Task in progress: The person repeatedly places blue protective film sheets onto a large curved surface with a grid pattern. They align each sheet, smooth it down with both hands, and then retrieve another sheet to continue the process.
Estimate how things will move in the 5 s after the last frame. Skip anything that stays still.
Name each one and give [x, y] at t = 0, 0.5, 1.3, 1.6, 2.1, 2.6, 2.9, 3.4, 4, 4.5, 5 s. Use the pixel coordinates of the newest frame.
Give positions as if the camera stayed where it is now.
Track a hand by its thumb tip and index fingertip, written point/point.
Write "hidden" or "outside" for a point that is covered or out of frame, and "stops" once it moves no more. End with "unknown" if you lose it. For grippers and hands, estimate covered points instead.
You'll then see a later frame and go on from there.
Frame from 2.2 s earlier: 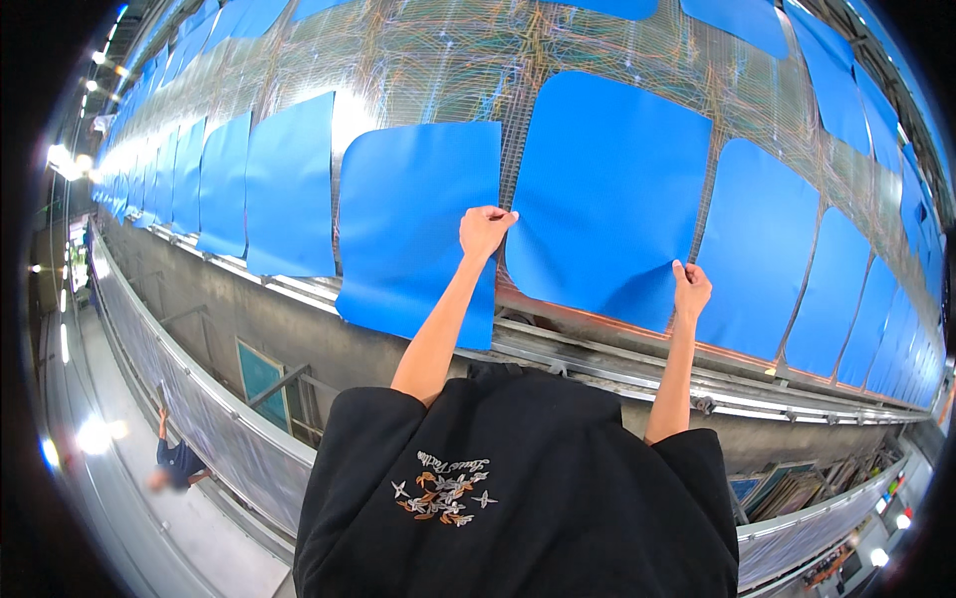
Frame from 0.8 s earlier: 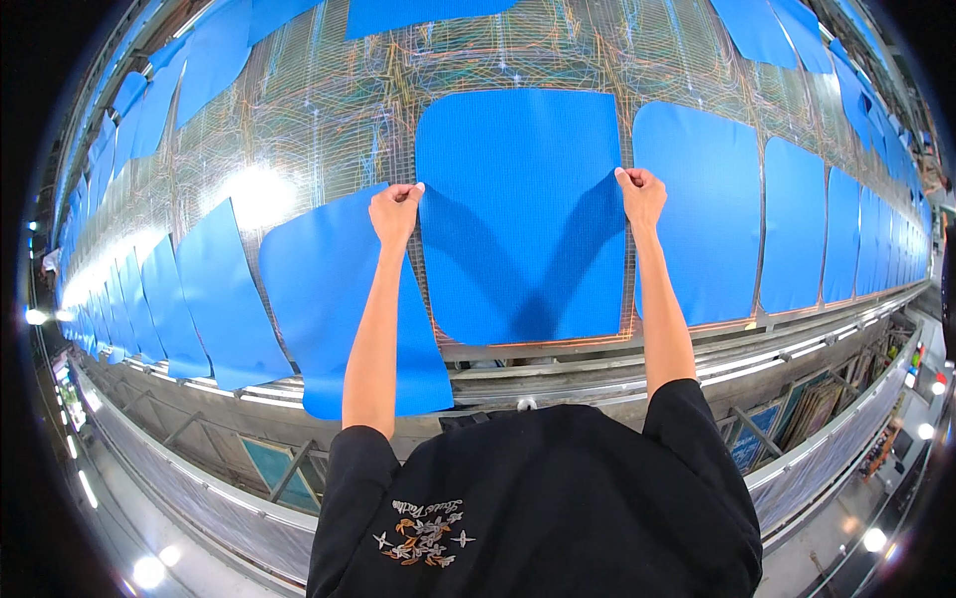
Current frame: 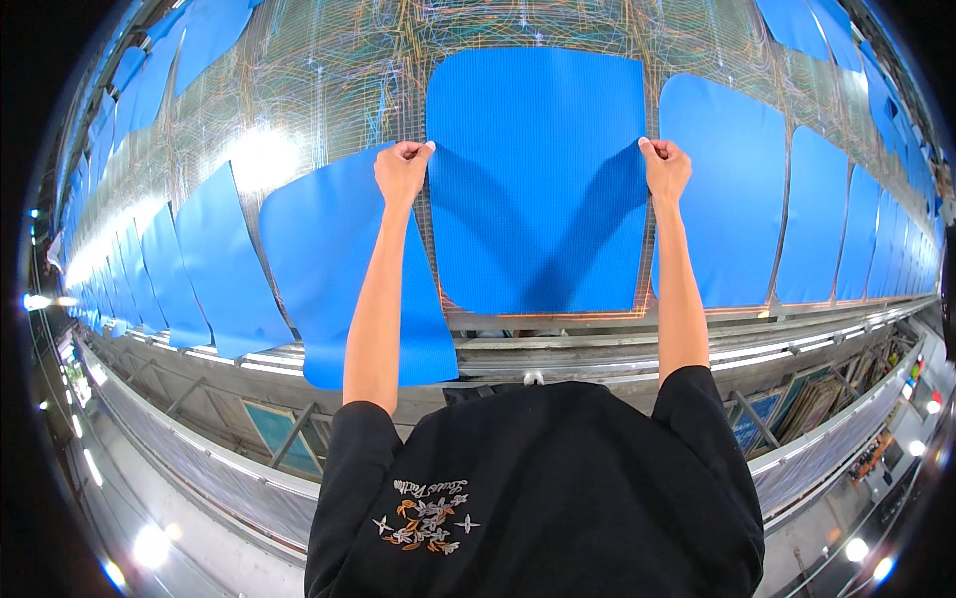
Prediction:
left hand: [430, 145]/[423, 152] [452, 144]/[432, 129] [523, 87]/[500, 56] [546, 243]/[524, 203] [452, 302]/[443, 295] [464, 243]/[460, 227] [525, 166]/[518, 127] [523, 105]/[502, 70] [552, 336]/[559, 292] [501, 160]/[490, 125] [601, 323]/[616, 285]
right hand: [644, 138]/[650, 143] [615, 153]/[637, 144] [535, 80]/[549, 46] [541, 179]/[558, 140] [524, 205]/[537, 163] [462, 336]/[449, 294] [525, 229]/[525, 185] [582, 127]/[627, 112] [617, 310]/[644, 299] [623, 291]/[616, 305] [642, 300]/[633, 313]

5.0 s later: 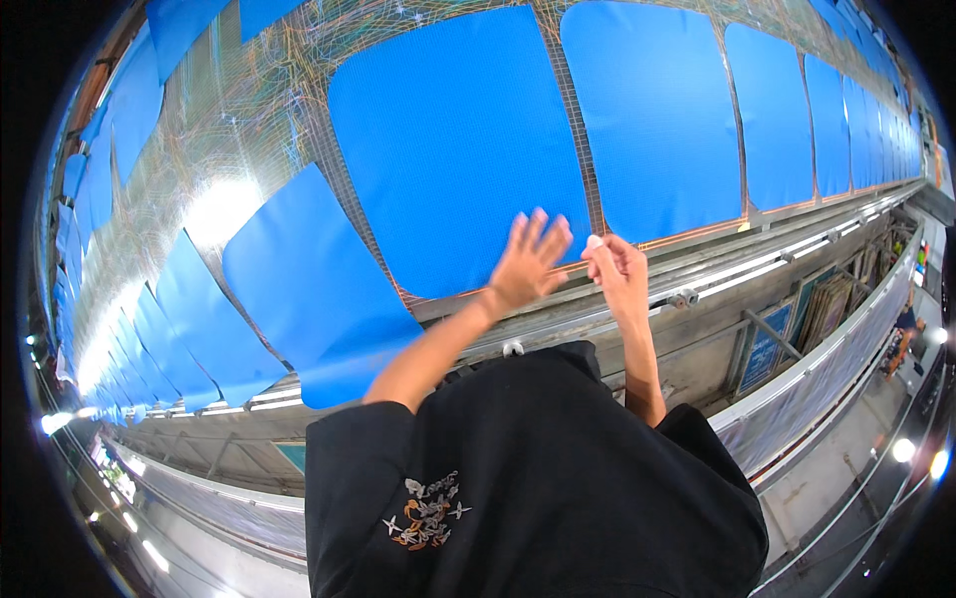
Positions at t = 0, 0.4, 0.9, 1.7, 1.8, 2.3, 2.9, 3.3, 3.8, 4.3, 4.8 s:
blue film sheet: [311, 287] [311, 287] [311, 287] [311, 287] [311, 287] [330, 252] [322, 269] [267, 334] [217, 369] [242, 398] [201, 255]
left hand: [565, 276]/[570, 234] [453, 156]/[449, 121] [514, 248]/[503, 209] [515, 326]/[497, 304] [490, 343]/[480, 318] [344, 430]/[340, 407] [327, 435]/[326, 417] [312, 407]/[320, 393] [246, 346]/[263, 323] [160, 360]/[170, 352] [179, 291]/[194, 297]
right hand: [591, 243]/[586, 259] [536, 181]/[552, 164] [535, 219]/[571, 190] [512, 245]/[517, 257] [480, 273]/[488, 284] [457, 252]/[473, 247] [449, 272]/[460, 271] [278, 260]/[301, 236] [406, 394]/[417, 361] [332, 268]/[358, 251] [315, 183]/[346, 160]

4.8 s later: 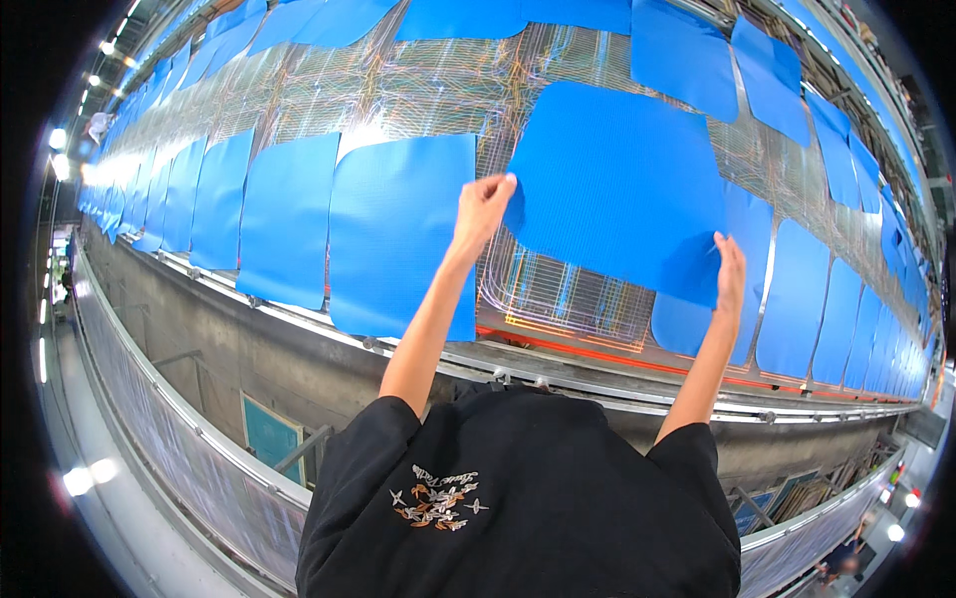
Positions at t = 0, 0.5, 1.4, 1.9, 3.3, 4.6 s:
blue film sheet: [615, 187] [582, 217] [583, 222] stops
left hand: [512, 178]/[508, 198] [495, 257]/[487, 260] [490, 261]/[482, 266] stops
right hand: [719, 232]/[717, 232] [648, 280]/[651, 287] [643, 286]/[644, 294] [642, 289]/[644, 297] [641, 289]/[644, 298] [641, 297]/[647, 307]

